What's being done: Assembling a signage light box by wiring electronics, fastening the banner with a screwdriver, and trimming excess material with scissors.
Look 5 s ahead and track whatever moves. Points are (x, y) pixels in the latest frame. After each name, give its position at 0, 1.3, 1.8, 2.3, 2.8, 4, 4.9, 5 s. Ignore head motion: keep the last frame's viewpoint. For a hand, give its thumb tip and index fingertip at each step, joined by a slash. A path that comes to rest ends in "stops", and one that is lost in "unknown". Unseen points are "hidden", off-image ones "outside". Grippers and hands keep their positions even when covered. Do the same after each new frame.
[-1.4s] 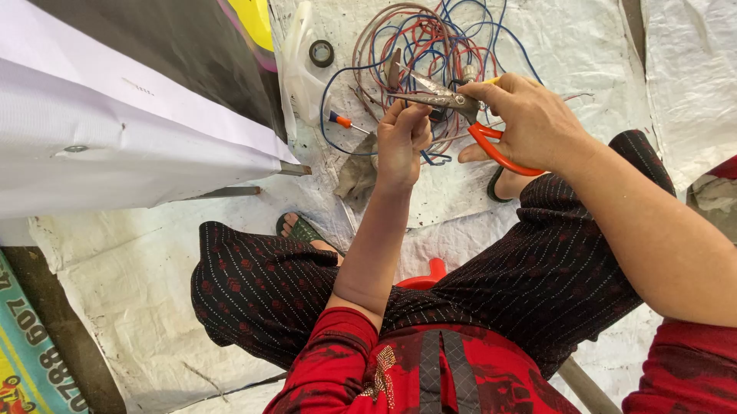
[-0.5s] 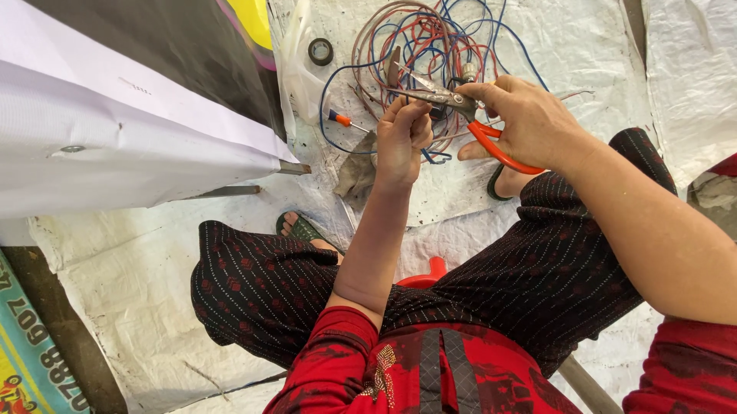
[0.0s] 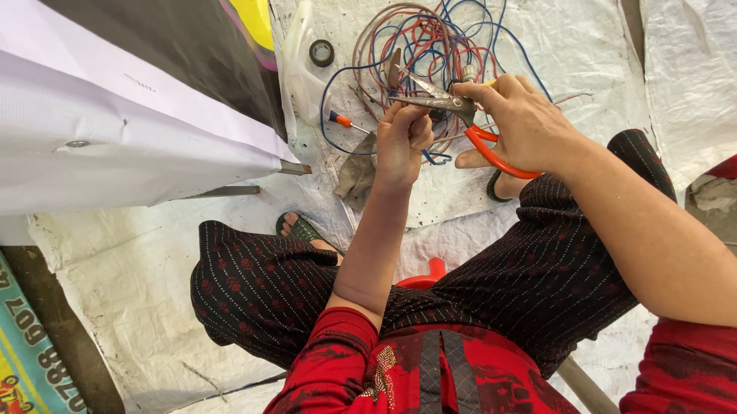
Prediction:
scissors with orange and yellow handles: (466, 109) (485, 77) (501, 68) (516, 60) (497, 74) (455, 93) (437, 107) (437, 105)
blue electrical wire: (424, 145) (441, 141) (457, 149) (451, 151) (433, 158) (405, 150) stops
left hand: (419, 108)/(418, 110) (440, 113)/(445, 99) (467, 123)/(472, 117) (453, 124)/(451, 126) (439, 113)/(442, 102) (390, 96)/(396, 93) (403, 98)/(401, 108) (401, 99)/(394, 96)
right hand: (456, 169)/(459, 87) (469, 116)/(480, 49) (487, 100)/(495, 36) (496, 88)/(509, 32) (481, 106)/(486, 50) (434, 132)/(447, 79) (428, 142)/(439, 92) (428, 145)/(439, 86)

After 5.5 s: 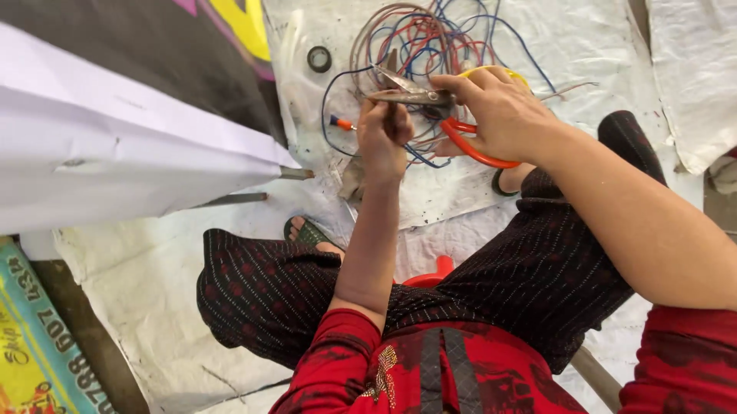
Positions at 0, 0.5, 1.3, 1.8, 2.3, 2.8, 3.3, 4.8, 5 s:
scissors with orange and yellow handles: (447, 103) (447, 105) (446, 106) (458, 86) (433, 105) (449, 84) (432, 102) (432, 111) (429, 113)
blue electrical wire: (409, 147) (404, 145) (407, 149) (410, 137) (410, 122) (421, 129) (411, 116) (409, 122) (409, 123)
left hand: (384, 104)/(392, 93) (395, 101)/(387, 85) (401, 103)/(400, 94) (393, 98)/(391, 84) (386, 98)/(373, 77) (367, 95)/(356, 71) (390, 95)/(395, 97) (377, 93)/(369, 90) (372, 95)/(363, 89)
right hand: (439, 153)/(436, 77) (438, 155)/(441, 80) (437, 157)/(439, 84) (448, 121)/(457, 72) (425, 146)/(420, 95) (442, 125)/(440, 82) (433, 137)/(435, 87) (436, 144)/(433, 95) (435, 147)/(431, 97)

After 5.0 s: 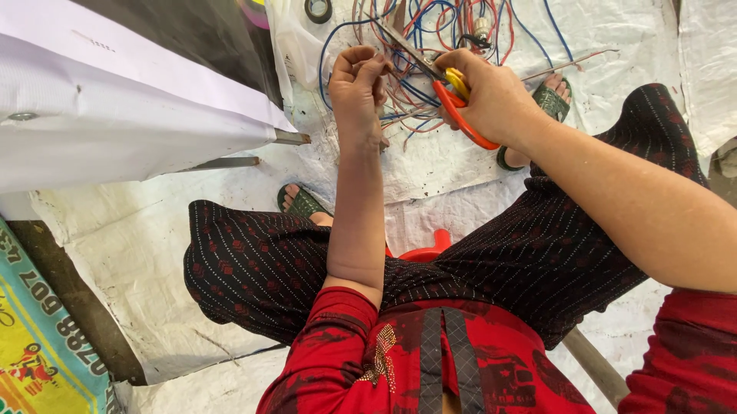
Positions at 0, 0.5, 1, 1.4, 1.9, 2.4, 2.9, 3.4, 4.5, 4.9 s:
scissors with orange and yellow handles: (440, 80) (449, 59) (462, 57) (457, 71) (455, 71) (452, 77) (453, 75) (467, 49) (458, 67) (497, 33)
blue electrical wire: (417, 92) (423, 59) (409, 101) (409, 105) (410, 106) (412, 119) (411, 119) (414, 114) (414, 122) (420, 111)
left hand: (378, 58)/(368, 51) (431, 70)/(431, 52) (398, 63)/(391, 51) (395, 58)/(389, 52) (399, 61)/(396, 50) (398, 61)/(394, 62) (399, 61)/(394, 63) (399, 69)/(399, 53) (402, 76)/(402, 61) (419, 74)/(420, 57)
right hand: (444, 119)/(442, 63) (447, 98)/(450, 42) (442, 120)/(465, 25) (444, 129)/(461, 51) (445, 125)/(456, 45) (441, 122)/(453, 42) (453, 119)/(458, 37) (450, 110)/(469, 18) (473, 88)/(452, 32) (469, 56)/(486, 4)

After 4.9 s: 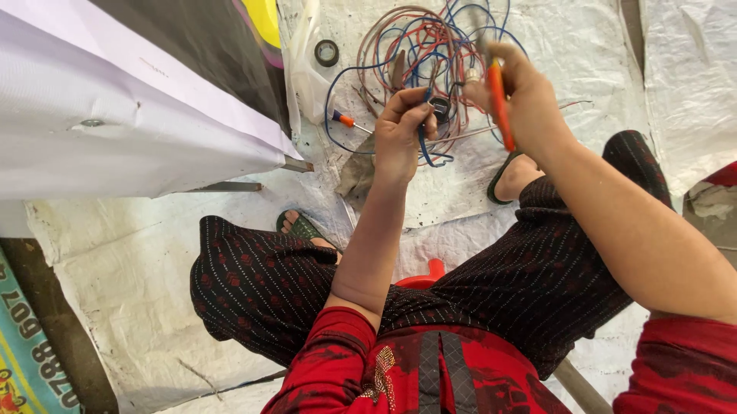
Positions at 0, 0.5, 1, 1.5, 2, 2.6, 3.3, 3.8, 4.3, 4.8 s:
scissors with orange and yellow handles: (494, 76) (493, 66) (482, 66) (487, 62) (504, 53) (473, 98) (465, 108) stops
blue electrical wire: (423, 140) (441, 149) (441, 133) (444, 143) (441, 149) (412, 141) (416, 139) (421, 146) stops
left hand: (423, 107)/(424, 93) (452, 118)/(456, 109) (454, 113)/(454, 104) (456, 112)/(456, 107) (449, 113)/(450, 106) (399, 94)/(401, 85) (406, 96)/(405, 82) (412, 98)/(414, 87) (415, 98)/(412, 94) (417, 98)/(413, 97)
right hand: (469, 94)/(485, 51) (475, 102)/(469, 42) (464, 106)/(472, 46) (474, 104)/(475, 42) (488, 91)/(500, 26) (455, 148)/(478, 73) (443, 155)/(471, 94) (443, 148)/(467, 91) (440, 144)/(466, 85) (453, 136)/(469, 84)

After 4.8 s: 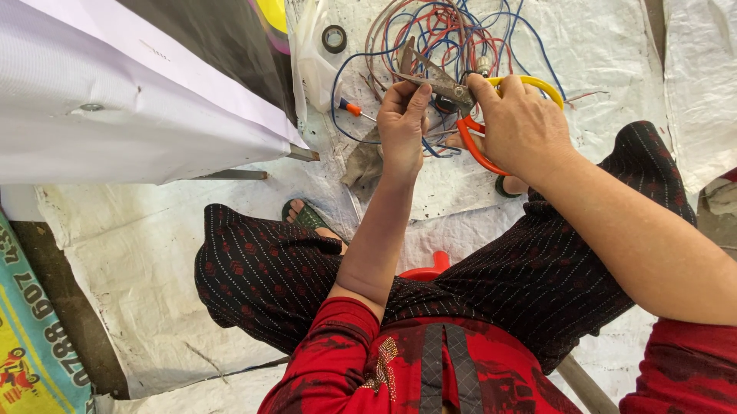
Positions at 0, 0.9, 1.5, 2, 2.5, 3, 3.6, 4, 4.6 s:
scissors with orange and yellow handles: (468, 99) (501, 57) (523, 38) (581, 34) (540, 39) (503, 54) (502, 72) (466, 106) (460, 108)
blue electrical wire: (426, 141) (445, 143) (451, 146) (438, 147) (444, 146) (455, 111) (431, 145) (421, 141) (423, 143)
left hand: (424, 89)/(419, 88) (449, 105)/(451, 97) (457, 110)/(457, 104) (444, 103)/(447, 95) (458, 108)/(457, 102) (477, 109)/(469, 100) (431, 92)/(432, 86) (411, 90)/(410, 87) (413, 86)/(414, 84)
right hand: (459, 128)/(477, 74) (472, 90)/(483, 41) (488, 75)/(503, 19) (545, 45)/(557, 25) (503, 68)/(519, 16) (480, 87)/(494, 28) (470, 108)/(496, 31) (448, 166)/(463, 83) (446, 153)/(465, 89)

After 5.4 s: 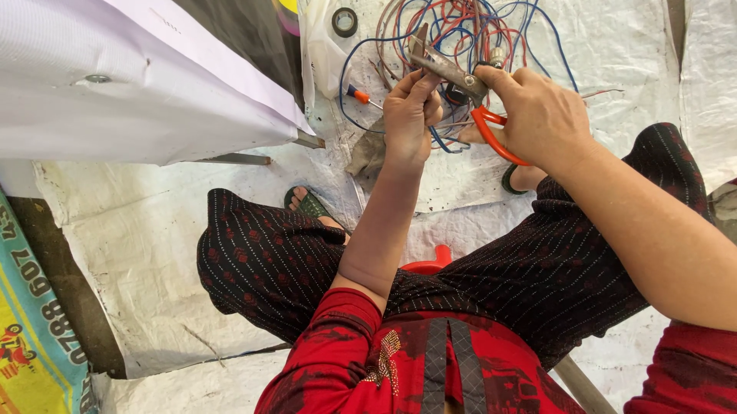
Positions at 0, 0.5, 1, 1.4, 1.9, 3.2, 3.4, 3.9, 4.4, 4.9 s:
scissors with orange and yellow handles: (478, 92) (481, 86) (498, 75) (492, 83) (486, 82) (545, 48) (539, 37) (531, 48) (518, 57) (497, 93)
blue electrical wire: (435, 135) (434, 135) (443, 119) (437, 130) (437, 127) (448, 134) (458, 138) (466, 135) (459, 133) (441, 130)
left hand: (431, 76)/(433, 72) (428, 81)/(429, 76) (424, 76)/(430, 56) (434, 81)/(438, 65) (426, 74)/(433, 60) (457, 89)/(463, 76) (472, 103)/(481, 97) (471, 90)/(476, 86) (459, 87)/(466, 81) (439, 83)/(446, 69)
right hand: (464, 133)/(484, 68) (487, 113)/(485, 62) (474, 126)/(505, 45) (478, 127)/(493, 57) (483, 109)/(488, 55) (528, 51)/(517, 37) (523, 57)/(510, 23) (513, 78)/(502, 30) (504, 89)/(485, 50) (496, 164)/(488, 70)

